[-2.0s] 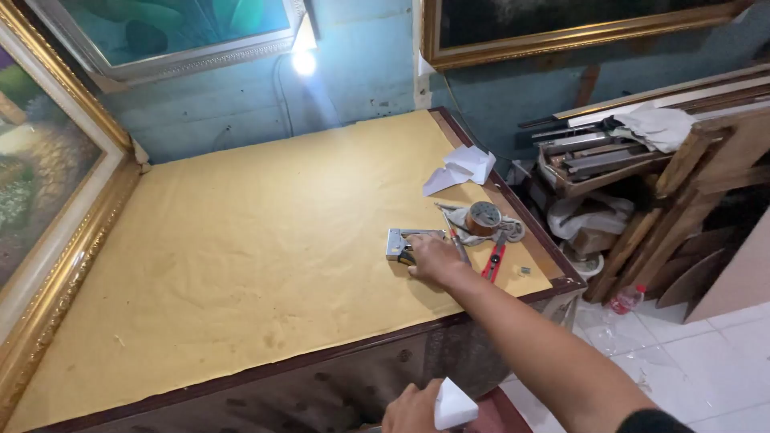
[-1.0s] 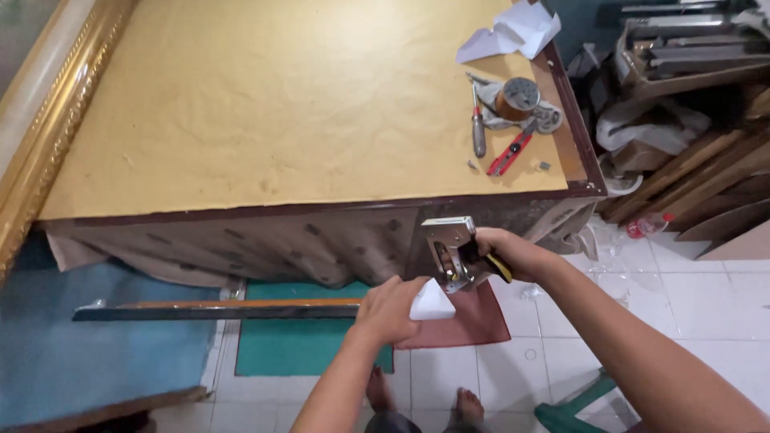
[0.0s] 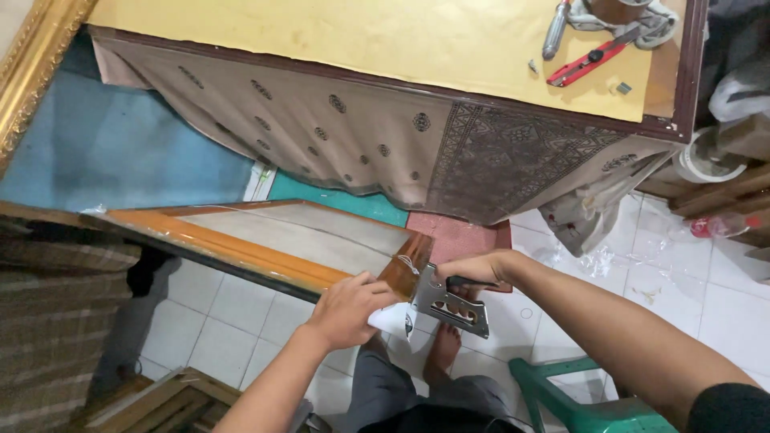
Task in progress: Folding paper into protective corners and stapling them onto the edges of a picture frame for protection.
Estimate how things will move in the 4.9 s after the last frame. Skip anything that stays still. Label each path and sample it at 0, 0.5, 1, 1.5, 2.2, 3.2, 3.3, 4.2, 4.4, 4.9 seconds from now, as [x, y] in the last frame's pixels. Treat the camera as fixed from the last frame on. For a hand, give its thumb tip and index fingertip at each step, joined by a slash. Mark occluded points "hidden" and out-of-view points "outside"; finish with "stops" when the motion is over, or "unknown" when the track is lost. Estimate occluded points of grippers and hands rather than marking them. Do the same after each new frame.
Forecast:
silver staple gun: [448, 302] [461, 276] [460, 166] [472, 48] [472, 50] [466, 41] [456, 43] [448, 265] [443, 279] [436, 269]
black picture frame: [277, 247] [269, 248] [230, 200] [234, 157] [254, 138] [264, 153] [262, 155] [271, 223] [268, 236] [270, 246]
white folded paper corner: [395, 320] [395, 320] [406, 249] [420, 196] [423, 180] [435, 207] [431, 209] [410, 287] [404, 299] [402, 307]
left hand: [378, 325]/[392, 311] [374, 325]/[391, 309] [398, 284]/[395, 240] [415, 198]/[399, 192] [424, 173]/[415, 176] [439, 225]/[420, 196] [429, 228]/[416, 199] [420, 303]/[394, 278] [417, 315]/[390, 290] [412, 323]/[385, 299]
right hand: [429, 282]/[436, 302] [441, 262]/[449, 272] [459, 191]/[457, 161] [447, 82]/[470, 52] [427, 201]/[432, 168] [438, 85]/[473, 34] [434, 80]/[474, 38] [428, 249]/[440, 258] [419, 272]/[433, 280] [425, 276]/[432, 279]

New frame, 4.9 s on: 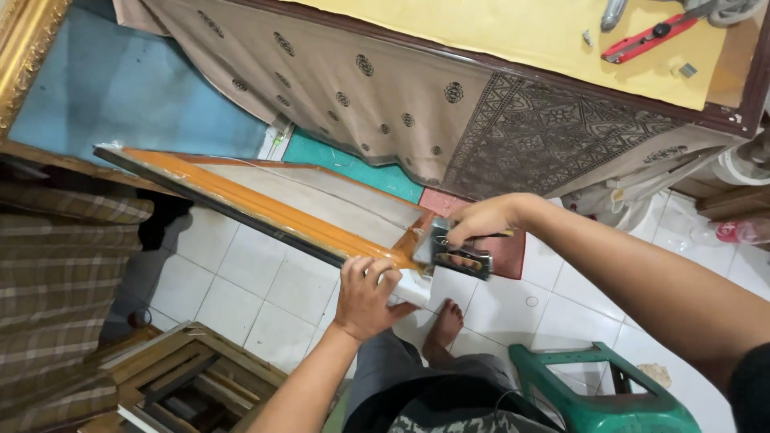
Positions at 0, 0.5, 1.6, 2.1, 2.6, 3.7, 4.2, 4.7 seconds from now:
silver staple gun: [452, 251] [425, 265] [463, 43] outside stops
black picture frame: [283, 213] [268, 210] [272, 91] [259, 50] [317, 72] [584, 112] hidden hidden
white folded paper corner: [413, 287] [398, 293] [438, 148] [415, 87] [482, 112] hidden hidden hidden
left hand: [422, 304]/[396, 277] [421, 315]/[382, 283] [387, 161]/[390, 123] [335, 114]/[347, 66] [308, 79]/[319, 74] [520, 138]/[519, 114] unknown
right hand: [440, 258]/[446, 261] [408, 252]/[417, 259] [452, 88]/[480, 37] [442, 15]/outside [423, 129]/[425, 112] outside outside outside

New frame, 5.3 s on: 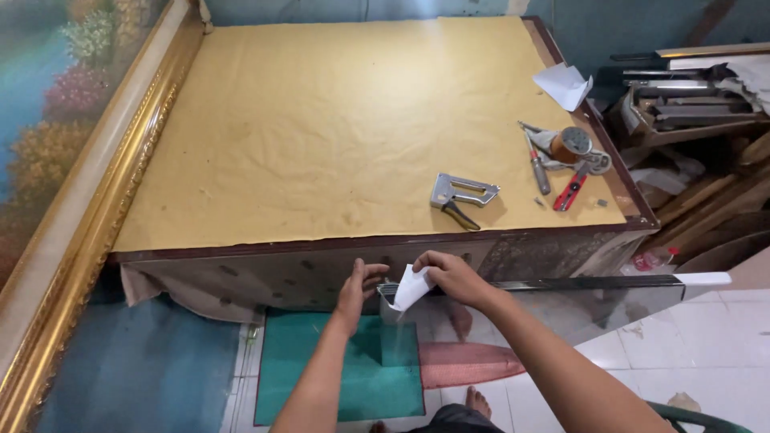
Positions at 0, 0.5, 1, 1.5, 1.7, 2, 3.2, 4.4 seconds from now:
silver staple gun: [460, 194] [460, 194] [460, 194] [460, 194] [460, 194] [457, 190] [448, 361] [429, 237]
black picture frame: [541, 307] [530, 331] [532, 337] [538, 337] [542, 335] [545, 325] [537, 402] [537, 378]
white folded paper corner: [701, 283] [690, 318] [694, 329] [699, 330] [704, 322] [711, 307] hidden hidden
white folded paper corner: [410, 287] [391, 313] [400, 315] [407, 318] [410, 318] [416, 306] [409, 400] [408, 375]
left hand: [359, 260]/[387, 266] [383, 343]/[367, 317] [382, 340]/[374, 309] [393, 334]/[395, 312] [393, 325]/[397, 312] [395, 314]/[395, 308] [394, 408]/[399, 396] [393, 381]/[399, 373]
right hand: [432, 272]/[414, 268] [407, 309]/[399, 299] [416, 317]/[412, 313] [400, 331]/[398, 305] [399, 328]/[402, 295] [433, 226]/[444, 210] [434, 342]/[441, 348] [451, 255]/[428, 235]

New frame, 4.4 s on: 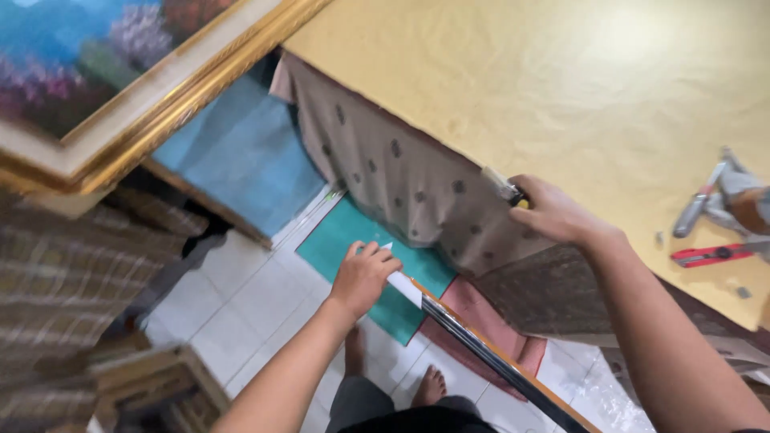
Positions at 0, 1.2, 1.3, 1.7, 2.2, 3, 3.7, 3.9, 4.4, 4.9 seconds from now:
silver staple gun: [505, 189] [588, 165] [588, 165] [588, 165] [588, 165] [588, 165] [537, 145] [456, 222] [406, 304] [394, 313]
black picture frame: [499, 364] [543, 326] [541, 322] [535, 314] [532, 317] [523, 351] [477, 347] [470, 352] [454, 366] [451, 379]
white folded paper corner: hidden [715, 426] [701, 413] [696, 416] [689, 420] hidden hidden hidden hidden hidden
white folded paper corner: [404, 286] [416, 218] [416, 214] [421, 213] [420, 223] [414, 260] [396, 280] [387, 290] [369, 315] [362, 325]
left hand: [388, 274]/[396, 273] [393, 230]/[390, 213] [400, 238]/[400, 219] [400, 227]/[406, 211] [407, 206]/[419, 220] [389, 232]/[406, 240] [374, 256]/[386, 262] [369, 261]/[380, 272] [350, 282]/[364, 294] [341, 291]/[356, 302]
right hand: [510, 212]/[505, 185] [420, 228]/[429, 215] [419, 227]/[429, 215] [420, 225]/[433, 206] [416, 226]/[431, 199] [473, 202]/[491, 203] [538, 165]/[545, 167] [475, 210]/[471, 209] [392, 262]/[399, 300] [375, 283]/[384, 299]

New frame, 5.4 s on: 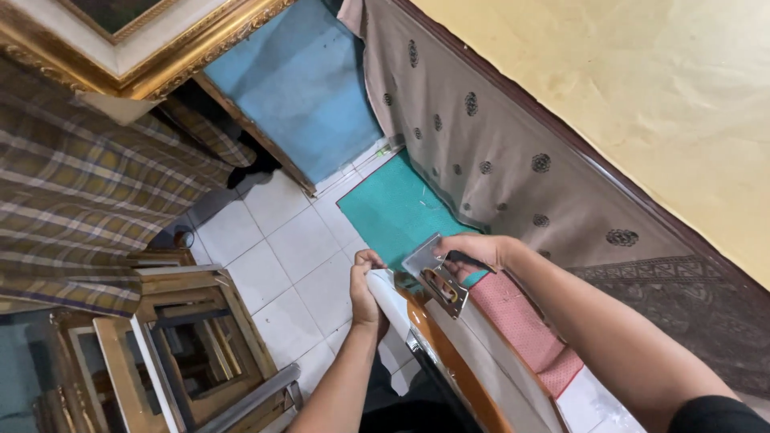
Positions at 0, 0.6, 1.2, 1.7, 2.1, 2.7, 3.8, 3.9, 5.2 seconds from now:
silver staple gun: [437, 275] [419, 274] [596, 172] [740, 175] [736, 192] stops
black picture frame: [475, 367] [467, 359] [559, 358] [661, 377] [634, 348] [625, 365] [517, 222] [517, 227] outside
white folded paper corner: hidden hidden hidden outside outside outside [370, 54] [358, 63] hidden
white folded paper corner: [389, 300] [383, 300] [470, 249] [524, 172] [519, 183] hidden [669, 206] [637, 206] hidden
left hand: [369, 260]/[375, 263] [362, 262]/[365, 256] [450, 201]/[457, 200] [579, 260]/[590, 219] [572, 274]/[580, 236] outside [644, 209]/[678, 170] [640, 202]/[658, 170] [681, 345]/[737, 323]
right hand: [436, 251]/[438, 260] [405, 257]/[413, 274] [579, 214]/[606, 179] [698, 192]/[748, 163] [703, 316]/[706, 316] outside [622, 279]/[681, 245] [613, 322]/[629, 309] unknown

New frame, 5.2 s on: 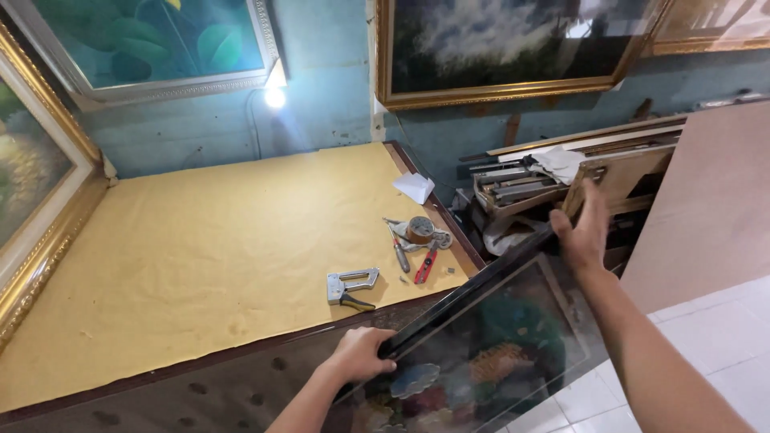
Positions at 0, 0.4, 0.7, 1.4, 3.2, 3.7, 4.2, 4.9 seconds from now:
black picture frame: [481, 355] [433, 384] [440, 376] [346, 409] hidden hidden [419, 329] [419, 329]
white folded paper corner: [415, 188] [415, 188] [415, 188] [415, 188] [415, 187] [374, 196] [359, 206] [326, 391]
white folded paper corner: hidden hidden hidden [407, 187] [407, 187] [385, 209] [375, 209] [355, 210]
left hand: [394, 367]/[395, 334] [375, 369]/[364, 340] [362, 357]/[353, 335] [201, 414]/[159, 429] unknown
right hand: [557, 214]/[586, 181] [416, 269]/[434, 278] [334, 343]/[357, 332] [340, 390]/[350, 375] [418, 198]/[421, 199] [394, 207]/[392, 204] [379, 206]/[378, 204] [314, 353]/[318, 342]

